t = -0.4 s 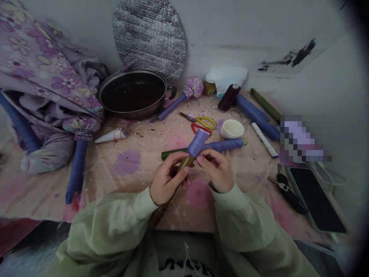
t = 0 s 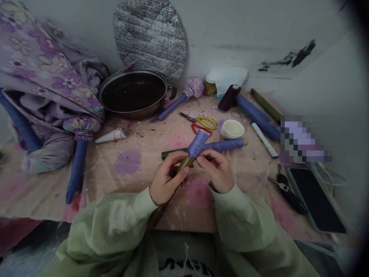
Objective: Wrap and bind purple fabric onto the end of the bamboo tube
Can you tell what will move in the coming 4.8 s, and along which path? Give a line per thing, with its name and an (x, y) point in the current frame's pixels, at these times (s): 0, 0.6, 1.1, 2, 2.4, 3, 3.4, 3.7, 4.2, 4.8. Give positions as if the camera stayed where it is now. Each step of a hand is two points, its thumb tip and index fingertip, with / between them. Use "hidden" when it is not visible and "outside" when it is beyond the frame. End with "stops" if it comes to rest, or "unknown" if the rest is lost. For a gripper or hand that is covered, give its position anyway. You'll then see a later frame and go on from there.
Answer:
left hand: (189, 170)/(187, 156) (190, 169)/(188, 155) (194, 172)/(184, 154) (191, 167)/(191, 158) (189, 165)/(193, 160) (186, 163)/(198, 163) (191, 172)/(193, 162) (191, 169)/(190, 162) (190, 167)/(193, 160) (188, 164)/(198, 162)

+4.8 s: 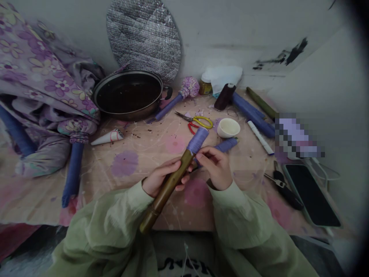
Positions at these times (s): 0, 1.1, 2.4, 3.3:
brown bamboo tube with purple-wrapped end: (175, 178) (176, 177) (165, 173) (133, 204)
green bamboo tube wound with purple thread: (209, 154) (209, 154) (194, 158) (186, 163)
left hand: (183, 163)/(193, 162) (185, 166)/(192, 160) (177, 159)/(176, 168) (121, 190)/(151, 182)
right hand: (197, 154)/(197, 158) (196, 155)/(196, 159) (195, 165)/(186, 154) (180, 173)/(186, 163)

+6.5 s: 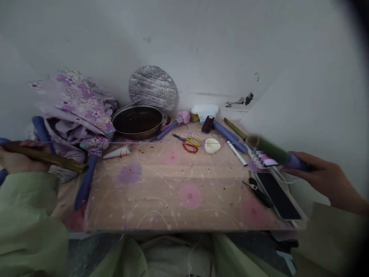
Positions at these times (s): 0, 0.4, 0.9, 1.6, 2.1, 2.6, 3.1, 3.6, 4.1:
brown bamboo tube with purple-wrapped end: hidden hidden hidden (160, 170) (171, 164) (167, 173) (168, 167) (169, 173) (171, 173)
green bamboo tube wound with purple thread: (283, 157) (336, 148) (241, 167) (235, 166) stops
right hand: (283, 165)/(283, 156) (329, 152)/(315, 152) (241, 172)/(239, 162) (207, 164)/(203, 155) (179, 155)/(174, 153) (183, 159)/(181, 162) stops

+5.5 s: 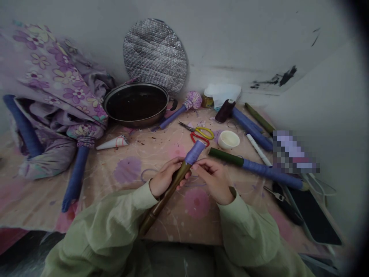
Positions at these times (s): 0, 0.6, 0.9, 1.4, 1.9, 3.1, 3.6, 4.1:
brown bamboo tube with purple-wrapped end: (175, 183) (174, 180) (174, 181) (174, 180) (173, 179) (159, 174) (163, 172) (171, 171)
left hand: (185, 163)/(189, 166) (186, 162)/(183, 168) (187, 162)/(183, 169) (184, 162)/(183, 167) (180, 161)/(184, 166) (169, 154)/(168, 155) (182, 161)/(175, 155) (186, 164)/(180, 151)
right hand: (192, 165)/(192, 170) (210, 152)/(208, 154) (200, 156)/(207, 141) (190, 166)/(183, 163) (186, 168)/(183, 171) (174, 158)/(178, 158) (184, 155)/(184, 156) (196, 157)/(196, 160)

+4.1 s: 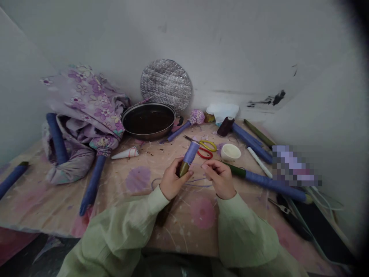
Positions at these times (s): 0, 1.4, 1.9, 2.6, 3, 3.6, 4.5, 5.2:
brown bamboo tube with purple-wrapped end: (179, 178) (180, 187) (182, 187) (181, 190) (182, 191) (186, 189) stops
left hand: (193, 172)/(187, 161) (194, 171)/(187, 166) (194, 172)/(189, 168) (188, 166)/(190, 177) (187, 165)/(190, 181) (195, 176)/(195, 179) (195, 175)/(193, 174) (196, 178)/(195, 174)
right hand: (202, 165)/(202, 169) (200, 170)/(200, 173) (201, 168)/(201, 171) (195, 172)/(195, 174) (195, 174)/(195, 176) (198, 171)/(200, 173) stops

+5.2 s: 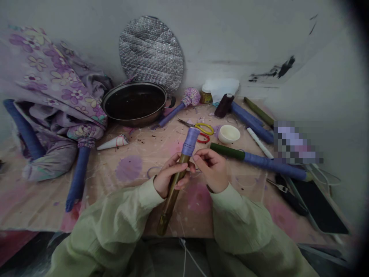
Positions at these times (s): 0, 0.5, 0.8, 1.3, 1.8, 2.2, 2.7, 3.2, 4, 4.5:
left hand: (189, 165)/(188, 160) (184, 158)/(192, 161) (186, 158)/(192, 159) (187, 163)/(188, 159) (186, 158)/(191, 159) (187, 163)/(190, 158) (185, 158)/(194, 157) (192, 164)/(190, 155) (186, 160)/(193, 157) (188, 165)/(191, 159)

